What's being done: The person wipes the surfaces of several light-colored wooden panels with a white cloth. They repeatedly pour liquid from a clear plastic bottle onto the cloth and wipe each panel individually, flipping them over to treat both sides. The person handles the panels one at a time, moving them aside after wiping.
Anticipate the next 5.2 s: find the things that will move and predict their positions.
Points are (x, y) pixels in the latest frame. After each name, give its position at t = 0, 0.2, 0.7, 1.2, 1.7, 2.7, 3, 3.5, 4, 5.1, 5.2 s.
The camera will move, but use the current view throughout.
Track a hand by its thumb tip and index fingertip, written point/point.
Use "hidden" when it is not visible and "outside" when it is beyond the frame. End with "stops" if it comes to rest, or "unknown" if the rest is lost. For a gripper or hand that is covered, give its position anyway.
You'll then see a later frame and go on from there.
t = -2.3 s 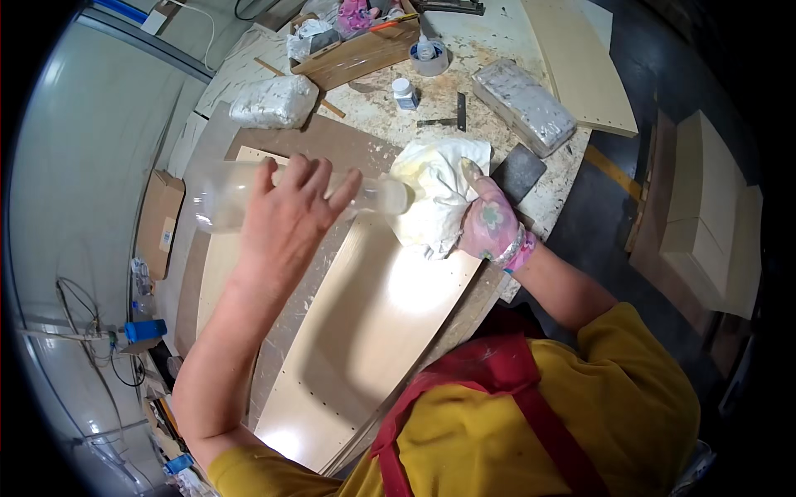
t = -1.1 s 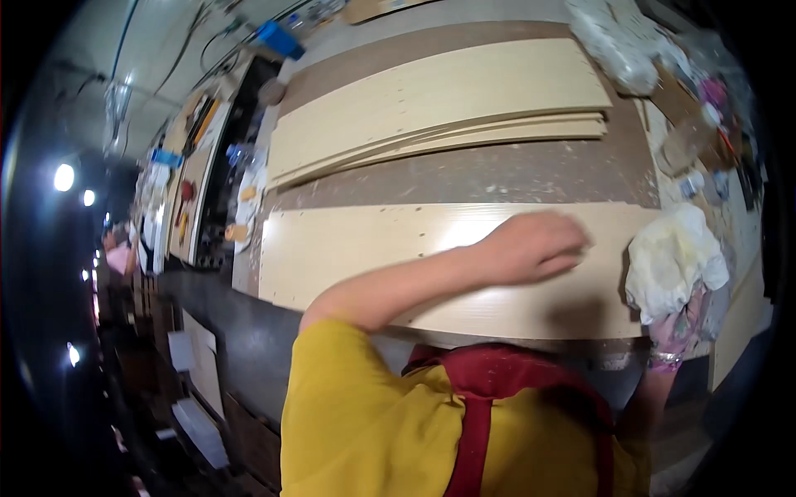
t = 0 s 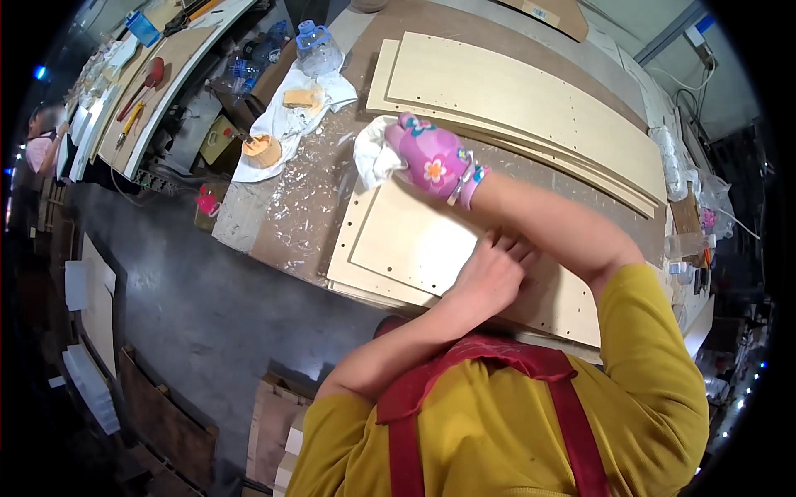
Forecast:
white cloth: (377, 152) (372, 175) (371, 165) (568, 139) (637, 342) (510, 319) (508, 322) (483, 317) (579, 315) (598, 326) (627, 319)
light wooden panel: (470, 258) (470, 258) (470, 258) (470, 258) (503, 256) (515, 257) (515, 258) (505, 272) (505, 268) (519, 243) (522, 245)
left hand: (527, 278)/(533, 248) (524, 282)/(529, 249) (523, 284)/(529, 254) (529, 277)/(534, 243) (566, 236)/(549, 205) (502, 182)/(472, 176) (500, 182)/(473, 175) (492, 180)/(464, 173) (569, 217)/(550, 204) stops
right hand: (397, 170)/(387, 142) (398, 188)/(384, 160) (392, 183)/(382, 158) (567, 141)/(562, 127) (644, 339)/(646, 329) (522, 335)/(512, 315) (521, 339)/(511, 323) (494, 331)/(490, 319) (572, 332)/(588, 308) (594, 334)/(605, 323) (622, 329)/(630, 327)

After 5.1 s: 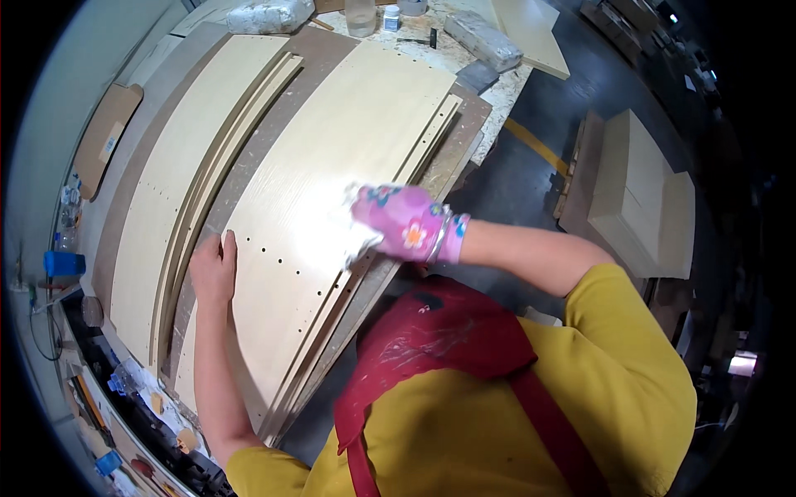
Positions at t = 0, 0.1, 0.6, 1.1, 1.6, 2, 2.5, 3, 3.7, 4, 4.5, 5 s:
white cloth: (361, 226) (387, 154) (417, 104) (333, 250) (397, 244) (425, 235) (316, 198) (376, 153) (446, 198) (441, 175) (453, 125) (504, 86)
light wooden panel: (298, 236) (300, 234) (314, 231) (299, 228) (276, 225) (252, 225) (286, 239) (300, 236) (283, 230) stops
left hand: (229, 233)/(220, 256) (229, 232)/(220, 256) (235, 235)/(224, 255) (231, 232)/(221, 254) (194, 221)/(183, 245) (182, 220)/(163, 249) (212, 229)/(209, 246) (214, 228)/(213, 244) (257, 214)/(257, 210) (402, 150)/(415, 155) (446, 63)/(438, 62) (371, 14)/(329, 6)
right hand: (370, 235)/(363, 211) (398, 167)/(404, 147) (430, 117)/(432, 98) (348, 265)/(346, 244) (411, 262)/(401, 237) (440, 252)/(427, 229) (329, 220)/(329, 180) (378, 170)/(388, 142) (481, 173)/(442, 165) (478, 160)/(455, 146) (494, 129)/(451, 113) (546, 94)/(506, 80)

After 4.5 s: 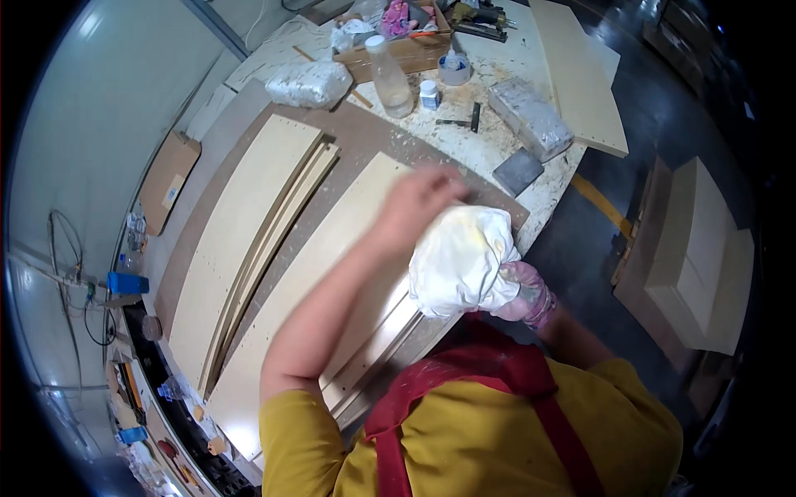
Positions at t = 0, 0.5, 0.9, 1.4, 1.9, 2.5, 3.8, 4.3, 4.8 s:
clear plastic bottle: (391, 80) (382, 79) (391, 57) (428, 209) (414, 166) (409, 129) hidden (334, 110) (334, 110)
white cloth: (463, 261) (535, 196) (532, 190) (506, 213) (500, 204) (481, 154) (380, 290) (359, 339) (351, 343)
light wooden panel: (317, 292) (317, 292) (317, 292) (317, 292) (317, 292) (317, 292) (344, 331) (358, 317) (352, 319)
left hand: (460, 189)/(455, 180) (401, 93)/(359, 81) (399, 84)/(377, 51) (415, 223)/(450, 187) (390, 167)/(436, 144) (391, 150)/(402, 105) (261, 346)/(247, 333) (262, 341)/(249, 327) (262, 341)/(250, 326)
right hand: (504, 270)/(467, 241) (583, 206)/(540, 183) (579, 195)/(547, 178) (533, 200)/(507, 191) (526, 201)/(508, 186) (521, 138)/(479, 130) (393, 320)/(385, 305) (370, 367)/(359, 356) (368, 368)/(352, 359)

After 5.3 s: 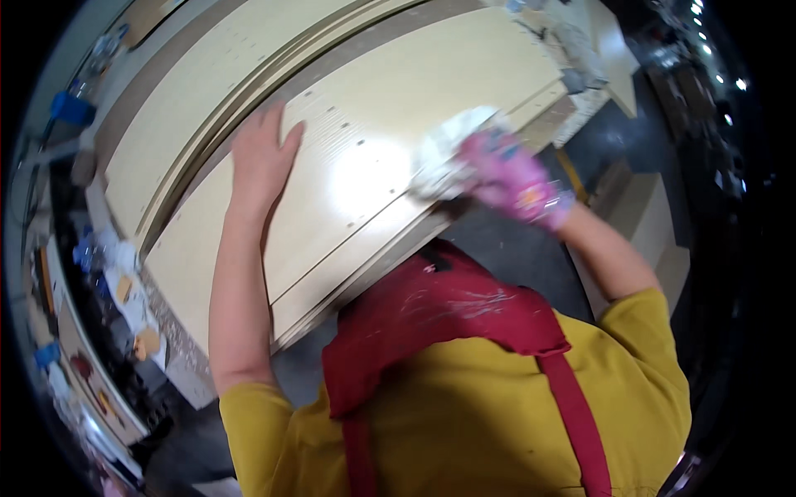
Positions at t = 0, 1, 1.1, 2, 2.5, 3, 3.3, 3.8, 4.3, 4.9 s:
white cloth: (450, 152) (423, 152) (462, 119) (578, 97) (583, 71) (578, 78) (577, 64) (549, 32) (541, 27) (507, 72)
light wooden panel: (348, 174) (350, 145) (344, 145) (385, 112) (360, 121) (360, 128) (376, 138) (384, 152) (399, 156) (343, 176)
left hand: (296, 126)/(277, 107) (234, 164)/(228, 158) (233, 164)/(225, 157) (394, 50)/(377, 45) (372, 56)/(359, 55) (375, 57)/(358, 52) (384, 70)/(374, 61) (397, 73)/(382, 62) (400, 75)/(382, 64) (419, 66)/(400, 65)
right hand: (465, 182)/(459, 160) (405, 185)/(404, 175) (448, 146)/(450, 139) (571, 105)/(571, 100) (580, 78)/(576, 72) (580, 87)/(575, 79) (578, 69)/(576, 62) (547, 66)/(540, 36) (536, 49)/(527, 32) (507, 89)/(505, 78)

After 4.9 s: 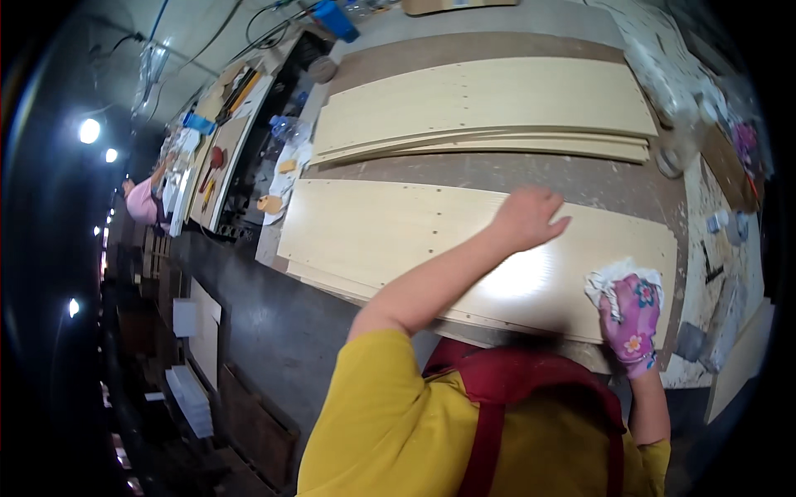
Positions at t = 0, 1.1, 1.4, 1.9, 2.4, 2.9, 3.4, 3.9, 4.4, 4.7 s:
white cloth: (619, 286) (627, 302) stops
light wooden panel: (460, 248) (481, 257) stops
yellow sanding sponge: (287, 165) (272, 155) (399, 165) (711, 265) (675, 213) (660, 206) (674, 207) (660, 204) (665, 199) (692, 182)
left hand: (564, 221)/(552, 208) (279, 155)/(273, 145) (388, 174)/(392, 146) (622, 261)/(640, 223) (625, 278)/(640, 242) stops
right hand: (608, 300)/(617, 288) (487, 243)/(508, 211) (421, 212)/(411, 205) (715, 281)/(717, 258) (681, 228)/(690, 204) (666, 226)/(671, 191) (676, 222)/(684, 188) (669, 218)/(672, 189) (671, 211)/(675, 177) (694, 183)/(710, 160)

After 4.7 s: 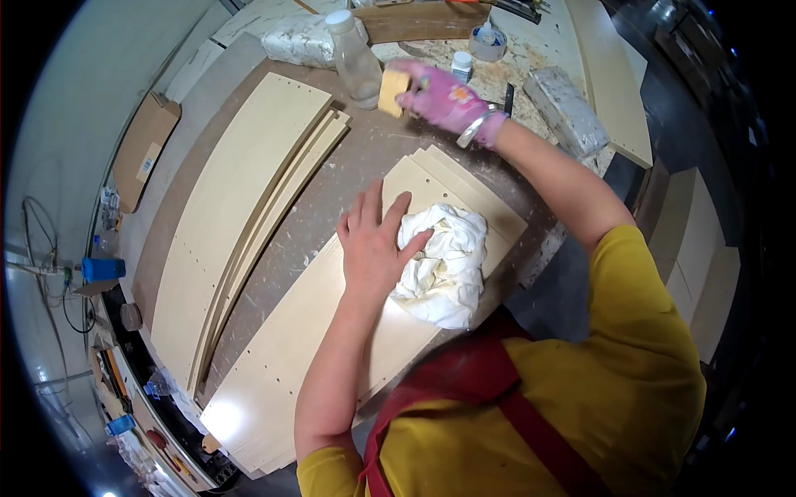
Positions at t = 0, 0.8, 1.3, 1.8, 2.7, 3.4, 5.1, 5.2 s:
white cloth: (442, 266) (442, 266) (446, 244) (434, 244) (559, 143) (567, 160) (576, 190) (578, 196)
light wooden panel: (346, 319) (346, 319) (346, 319) (346, 319) (349, 300) (386, 321) (360, 296) (359, 293)
yellow sanding sponge: (394, 92) (243, 293) (197, 398) hidden hidden hidden hidden hidden
left hand: (426, 232)/(405, 198) (255, 304)/(219, 285) (203, 400)/(192, 397) (264, 350)/(238, 326) (254, 322)/(250, 338) (329, 450)/(315, 424) (497, 225)/(483, 207) (501, 232)/(484, 206)
right hand: (391, 96)/(386, 56) (464, 221)/(451, 165) (473, 227)/(467, 196) (455, 231)/(448, 204) (569, 127)/(561, 112) (572, 154)/(566, 144) (582, 183)/(572, 165) (585, 190)/(575, 176)

